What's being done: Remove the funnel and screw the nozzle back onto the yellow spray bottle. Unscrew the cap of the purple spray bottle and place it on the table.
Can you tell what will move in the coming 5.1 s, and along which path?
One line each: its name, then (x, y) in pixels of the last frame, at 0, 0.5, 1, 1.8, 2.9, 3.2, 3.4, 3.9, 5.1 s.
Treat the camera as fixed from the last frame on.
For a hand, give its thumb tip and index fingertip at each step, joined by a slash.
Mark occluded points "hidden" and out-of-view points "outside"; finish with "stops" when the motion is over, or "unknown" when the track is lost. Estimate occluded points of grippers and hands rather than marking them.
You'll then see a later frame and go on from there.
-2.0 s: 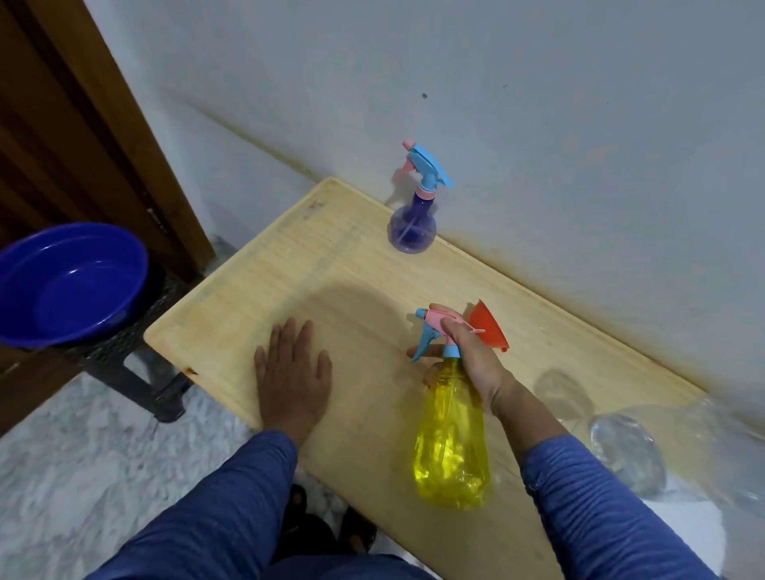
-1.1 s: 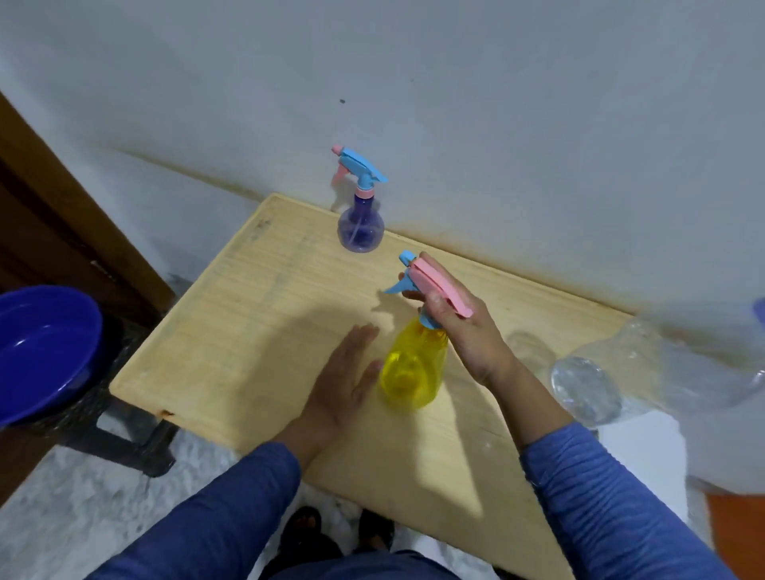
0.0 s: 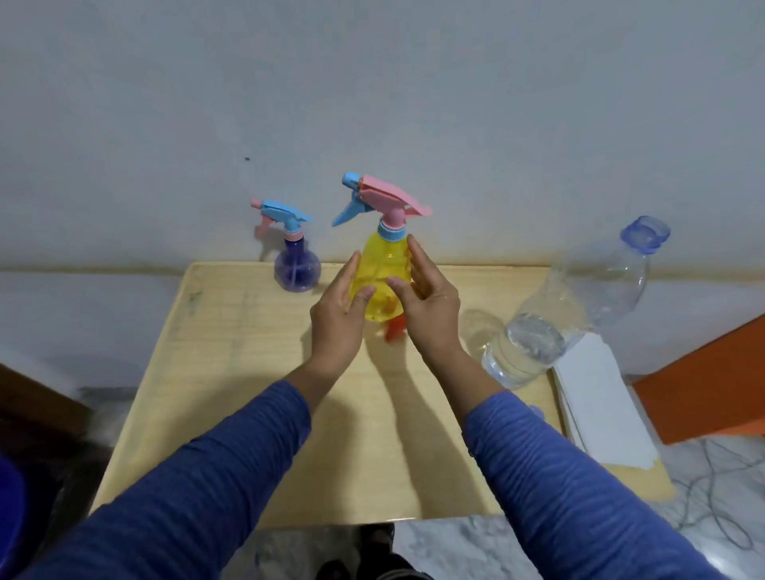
yellow spray bottle: (384, 269) (375, 244) (368, 252) stops
purple spray bottle: (296, 265) (296, 265) (296, 265) (296, 265) (295, 272) (312, 304) (353, 347) (419, 395) (417, 395)
blue spray nozzle with pink trigger: (282, 215) (282, 215) (282, 215) (282, 215) (281, 223) (297, 251) (344, 297) (436, 358) (467, 365)
left hand: (373, 285)/(356, 250) (372, 256)/(354, 231) (365, 263)/(347, 241) (306, 272)/(300, 272) (291, 285)/(277, 258) (308, 323)/(292, 289) (356, 370)/(335, 328) (433, 417)/(407, 379) (446, 408)/(411, 373)
right hand: (391, 281)/(410, 237) (384, 248)/(392, 218) (377, 258)/(381, 228) (373, 272)/(380, 272) (293, 267)/(303, 250) (308, 302)/(318, 280) (352, 348)/(361, 326) (426, 397)/(429, 374) (432, 377)/(441, 333)

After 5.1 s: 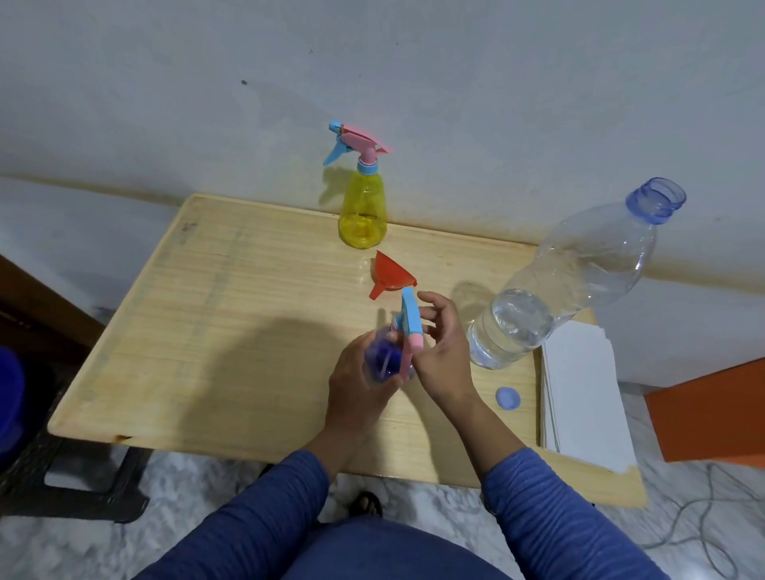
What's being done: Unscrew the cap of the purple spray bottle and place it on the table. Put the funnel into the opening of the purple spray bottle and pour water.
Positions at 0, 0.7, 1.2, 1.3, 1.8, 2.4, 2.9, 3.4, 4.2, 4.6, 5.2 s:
blue spray nozzle with pink trigger: (411, 319) (419, 319) (431, 252) (434, 213) (421, 263) (424, 300) (439, 309) stops
red funnel: (390, 274) (390, 274) (390, 274) (390, 274) (390, 274) (390, 274) (388, 274) (392, 249) (402, 305) (408, 310) (408, 310)
large clear plastic water bottle: (568, 275) (568, 275) (568, 275) (568, 275) (568, 275) (568, 275) (568, 275) (568, 275) (568, 275) (568, 275) (557, 264)
right hand: (393, 336)/(414, 293) (401, 329)/(424, 282) (416, 273)/(444, 218) (421, 239)/(454, 183) (418, 281)/(435, 247) (414, 317)/(438, 289) (405, 272)/(416, 256) (413, 254)/(410, 236) (427, 330)/(416, 317) (474, 327)/(501, 296) (521, 260)/(640, 216)

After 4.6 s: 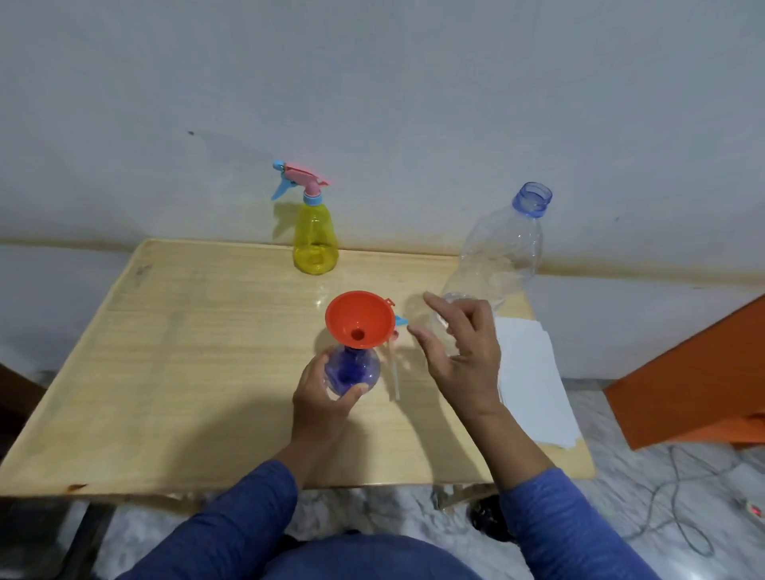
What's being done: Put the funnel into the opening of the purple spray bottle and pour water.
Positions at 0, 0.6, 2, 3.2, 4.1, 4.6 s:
large clear plastic water bottle: (493, 263) (483, 263) (489, 310) (489, 301) (485, 273) (497, 269)
right hand: (415, 322)/(433, 291) (450, 262)/(534, 215) (471, 330)/(419, 279) (476, 321)/(422, 270) (452, 277)/(540, 207) (477, 287)/(545, 254)

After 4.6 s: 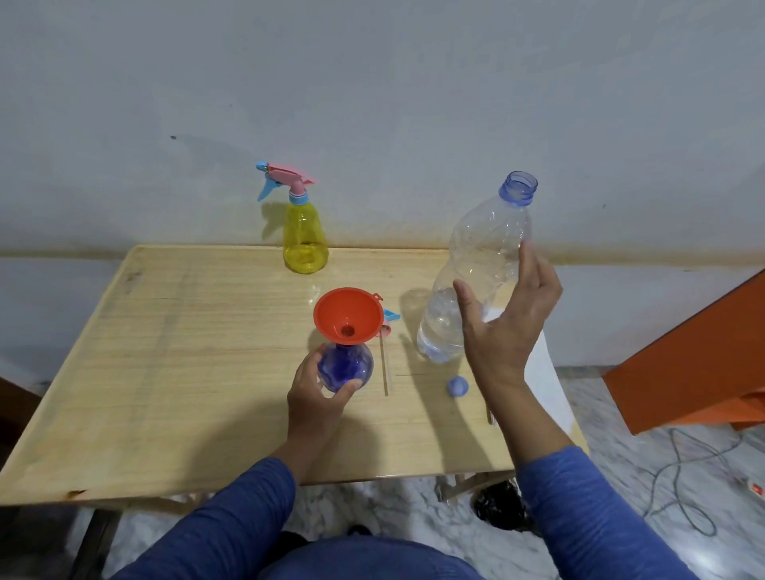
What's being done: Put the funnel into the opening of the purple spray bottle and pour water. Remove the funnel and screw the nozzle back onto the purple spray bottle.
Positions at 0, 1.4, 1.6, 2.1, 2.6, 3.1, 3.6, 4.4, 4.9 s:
blue spray nozzle with pink trigger: (390, 318) (390, 318) (390, 318) (364, 305) (371, 308) (375, 204) (376, 194) (338, 312) (338, 311)
red funnel: (348, 316) (335, 271) (327, 288) stops
right hand: (460, 278)/(525, 242) (361, 269)/(353, 262) (350, 282)/(342, 278) (358, 302)/(371, 279) (379, 314)/(387, 297) (383, 230)/(412, 177) (372, 227)/(400, 191) (340, 337)/(356, 285) (342, 336)/(344, 291)

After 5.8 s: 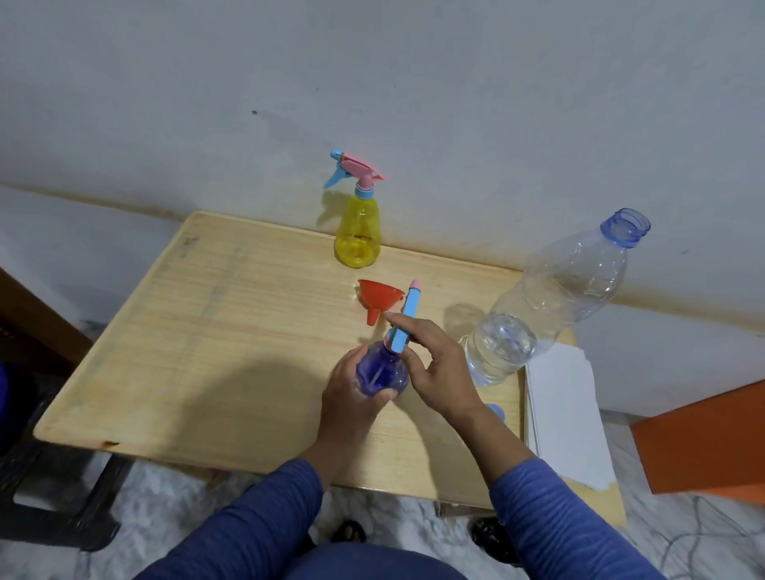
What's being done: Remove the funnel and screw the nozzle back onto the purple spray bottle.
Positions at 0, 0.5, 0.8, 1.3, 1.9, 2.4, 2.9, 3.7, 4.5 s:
purple spray bottle: (381, 370) (379, 369) (376, 370) (375, 369) (379, 370) (378, 366) (375, 367) (395, 341) (368, 387)
blue spray nozzle with pink trigger: (404, 319) (402, 320) (403, 320) (402, 319) (401, 325) (401, 322) (403, 323) (427, 286) (345, 306)
left hand: (394, 391)/(371, 348) (398, 390)/(374, 348) (396, 389)/(375, 352) (395, 387)/(373, 347) (397, 389)/(373, 349) (398, 386)/(373, 344) (395, 388)/(369, 344) (371, 391)/(350, 355) (269, 375)/(232, 357)
right hand: (403, 345)/(387, 314) (397, 345)/(392, 300) (379, 347)/(388, 301) (388, 348)/(392, 297) (374, 349)/(406, 292) (384, 352)/(423, 293) (382, 343)/(430, 295) (407, 303)/(447, 244) (333, 303)/(322, 299)

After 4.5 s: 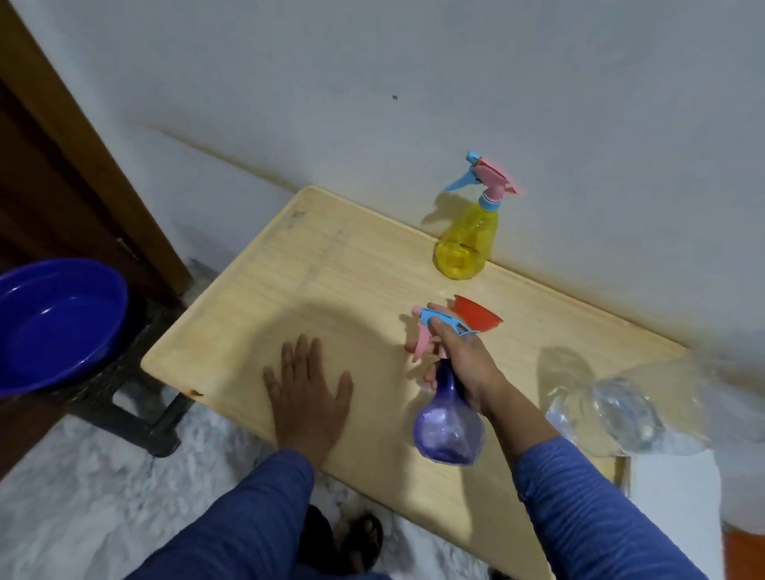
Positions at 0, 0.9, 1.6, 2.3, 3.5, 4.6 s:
purple spray bottle: (447, 421) (446, 413) (446, 377) (448, 385) (388, 214) (383, 219)
blue spray nozzle with pink trigger: (441, 325) (439, 316) (479, 334) (477, 344) (401, 158) (389, 164)
left hand: (346, 372)/(314, 341) (344, 372)/(313, 343) (343, 374)/(314, 341) (439, 403)/(443, 360) (386, 226)/(381, 195) (365, 244)/(353, 231)
right hand: (430, 319)/(417, 310) (433, 311)/(416, 320) (464, 325)/(450, 307) (446, 409)/(476, 375) (388, 231)/(404, 205) (398, 255)/(414, 258)

